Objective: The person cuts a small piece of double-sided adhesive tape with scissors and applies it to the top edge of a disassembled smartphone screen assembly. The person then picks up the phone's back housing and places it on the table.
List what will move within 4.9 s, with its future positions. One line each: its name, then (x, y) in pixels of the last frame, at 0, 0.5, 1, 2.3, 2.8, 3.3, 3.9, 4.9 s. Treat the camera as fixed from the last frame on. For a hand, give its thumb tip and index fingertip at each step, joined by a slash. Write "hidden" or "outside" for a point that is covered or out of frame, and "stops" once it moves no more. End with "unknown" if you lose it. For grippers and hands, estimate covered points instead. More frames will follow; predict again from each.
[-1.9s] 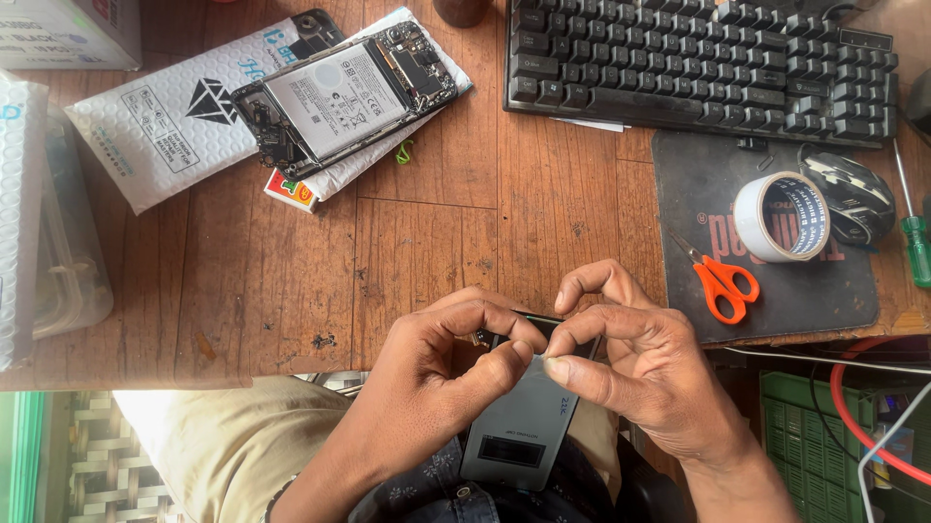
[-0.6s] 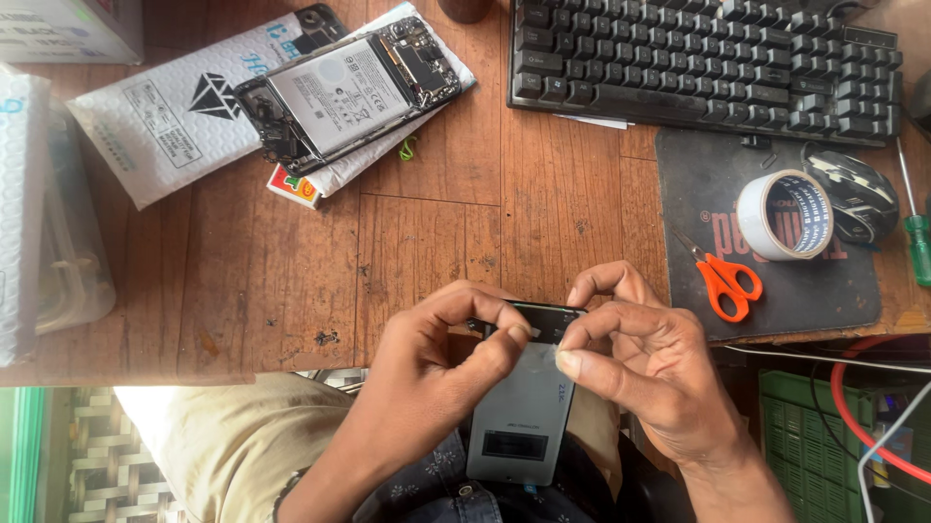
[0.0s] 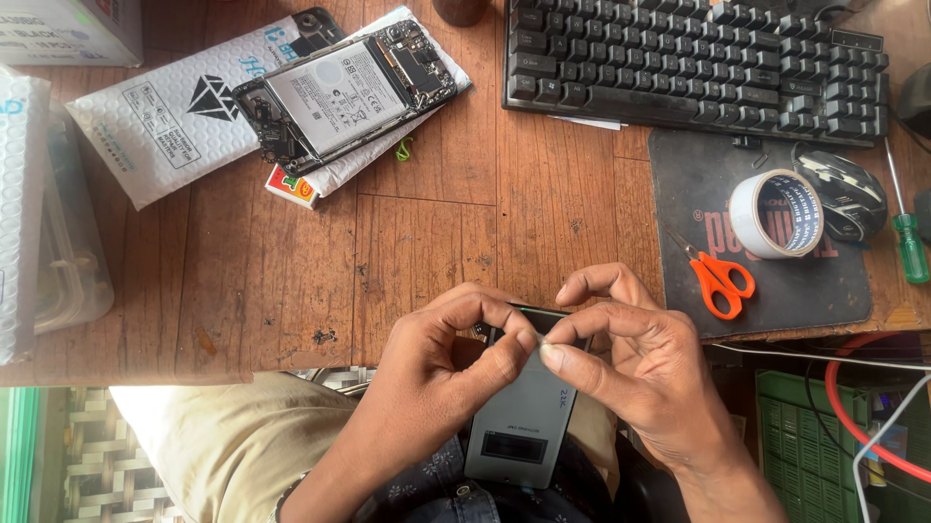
thin strip of double-sided tape: (540, 338) (539, 334) (537, 335) hidden (552, 294) (548, 304) (552, 301) (558, 300)
left hand: (527, 343)/(527, 346) (519, 336)/(525, 337) (517, 338)/(526, 333) (524, 339)/(532, 303) (545, 353)/(534, 291) (527, 307)/(520, 308) (521, 294)/(515, 299) (527, 295)/(518, 296)
right hand: (557, 366)/(553, 353) (582, 348)/(591, 312) (547, 369)/(533, 358) (584, 310)/(577, 293) (577, 308)/(572, 295) (569, 308)/(566, 298) (592, 311)/(574, 287) (595, 297)/(594, 275)

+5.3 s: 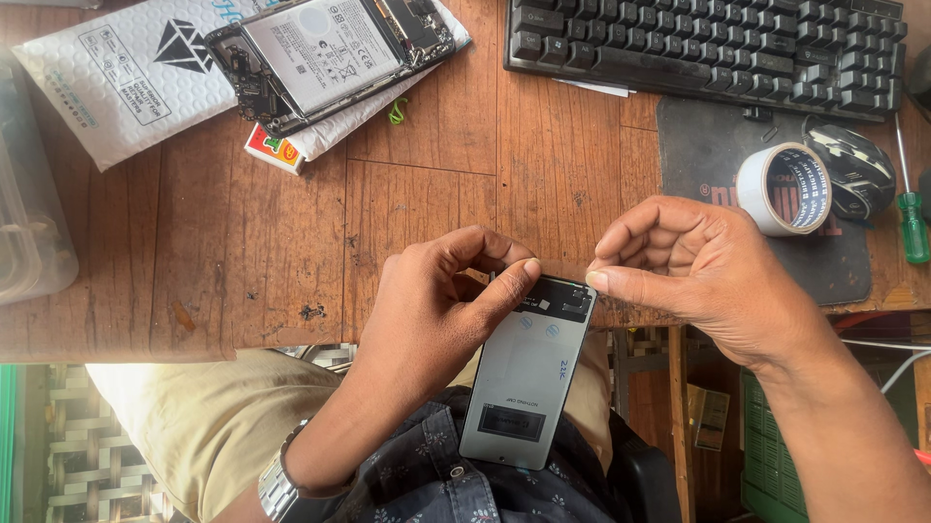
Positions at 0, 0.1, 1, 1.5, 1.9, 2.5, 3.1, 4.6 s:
left hand: (534, 271)/(523, 272) (534, 271)/(522, 272) (540, 273)/(522, 270) (544, 279)/(534, 271) (542, 277)/(529, 269) (542, 276)/(529, 271) (538, 279)/(526, 271) (515, 282)/(529, 272)
right hand: (603, 278)/(601, 255) (603, 280)/(602, 256) (612, 282)/(615, 261) (623, 289)/(654, 276) (616, 289)/(656, 283) (616, 291)/(654, 291) (616, 292)/(650, 283) (612, 288)/(644, 275)

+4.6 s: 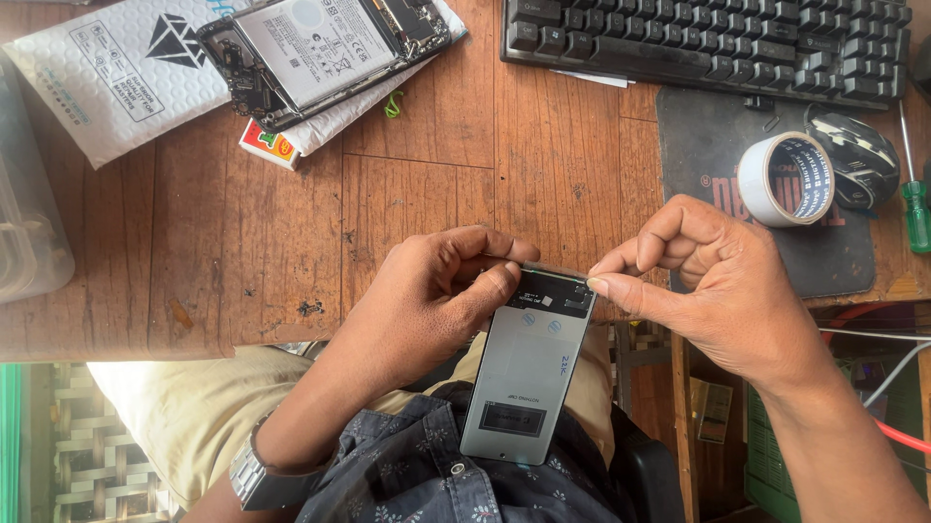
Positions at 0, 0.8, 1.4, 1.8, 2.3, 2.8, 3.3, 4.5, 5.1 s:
left hand: (515, 277)/(528, 266) (530, 274)/(527, 274) (524, 270)/(517, 275) stops
right hand: (613, 282)/(646, 269) (609, 285)/(640, 272) (605, 281)/(634, 271) (601, 280)/(633, 268) (607, 275)/(623, 256) (619, 268)/(619, 253) (606, 283)/(596, 260) (611, 286)/(595, 272) (613, 281)/(598, 270)

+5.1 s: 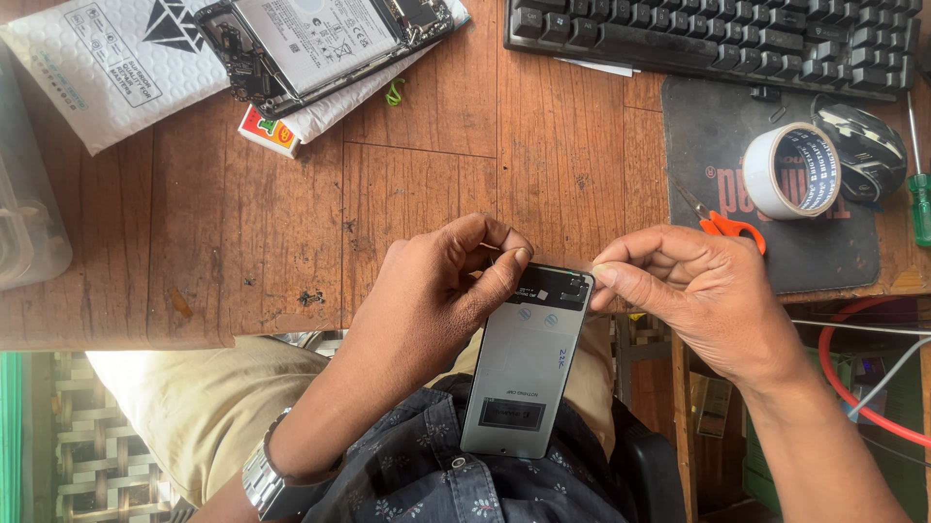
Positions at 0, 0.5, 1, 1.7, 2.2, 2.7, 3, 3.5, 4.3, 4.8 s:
right hand: (614, 274)/(599, 262) (615, 280)/(600, 262) (608, 280)/(602, 266) (615, 290)/(612, 259) (618, 282)/(605, 270) (614, 287)/(611, 273) (614, 293)/(612, 276) (636, 285)/(631, 268) (612, 283)/(598, 269) (613, 289)/(599, 274)

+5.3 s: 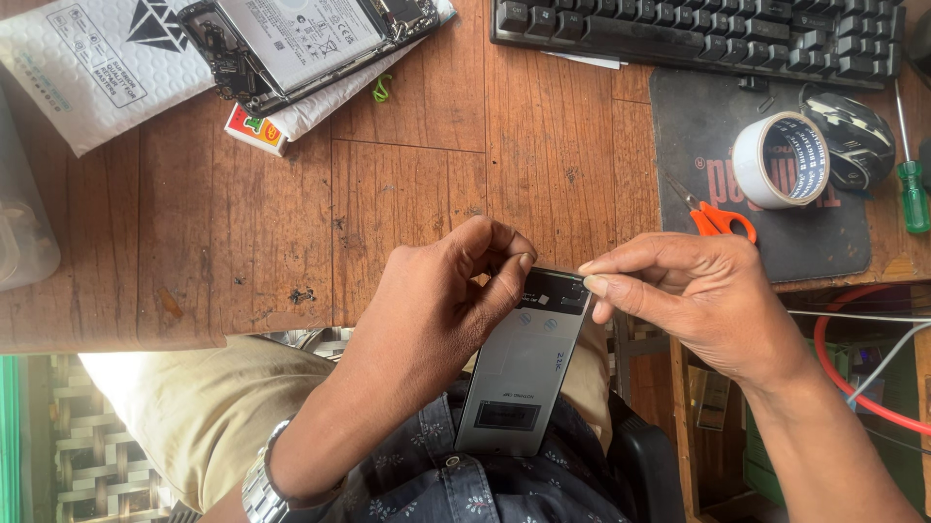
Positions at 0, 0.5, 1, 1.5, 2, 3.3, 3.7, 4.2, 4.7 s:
thin strip of double-sided tape: (557, 272) (549, 269) (543, 263) (533, 256) (541, 260) (528, 271) (528, 277) (528, 272) (530, 264)
left hand: (526, 271)/(519, 263) (522, 265)/(511, 259) (513, 263)/(505, 258) (481, 217)/(506, 241) (514, 270)/(506, 259) (490, 272)/(493, 265) (492, 275)/(495, 268) (496, 273)/(496, 265) (493, 265)/(497, 256)
right hand: (606, 287)/(588, 269) (596, 284)/(581, 266) (590, 277)/(575, 260) (587, 270)/(573, 256) (584, 272)/(569, 258) (569, 279)/(556, 270) (570, 280)/(551, 270) (571, 283)/(554, 270) (575, 284)/(557, 254)

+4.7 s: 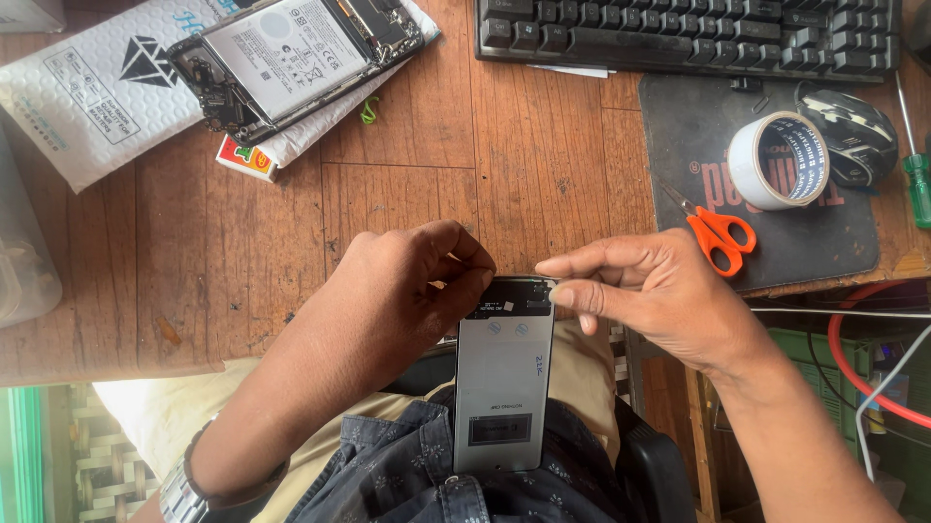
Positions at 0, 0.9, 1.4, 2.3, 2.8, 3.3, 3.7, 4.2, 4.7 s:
left hand: (478, 281)/(483, 271) (480, 277)/(486, 267) (486, 280)/(485, 272) (483, 291)/(480, 282) (477, 290)/(478, 279) (480, 289)/(477, 283) (486, 290)/(483, 278) (495, 308)/(485, 278) (500, 297)/(491, 260)
right hand: (565, 295)/(546, 265) (568, 292)/(558, 270) (568, 293)/(557, 281) (564, 298)/(551, 286) (563, 296)/(552, 287) (568, 296)/(555, 286) (567, 296)/(554, 279) (571, 301)/(554, 258) (570, 298)/(556, 273)

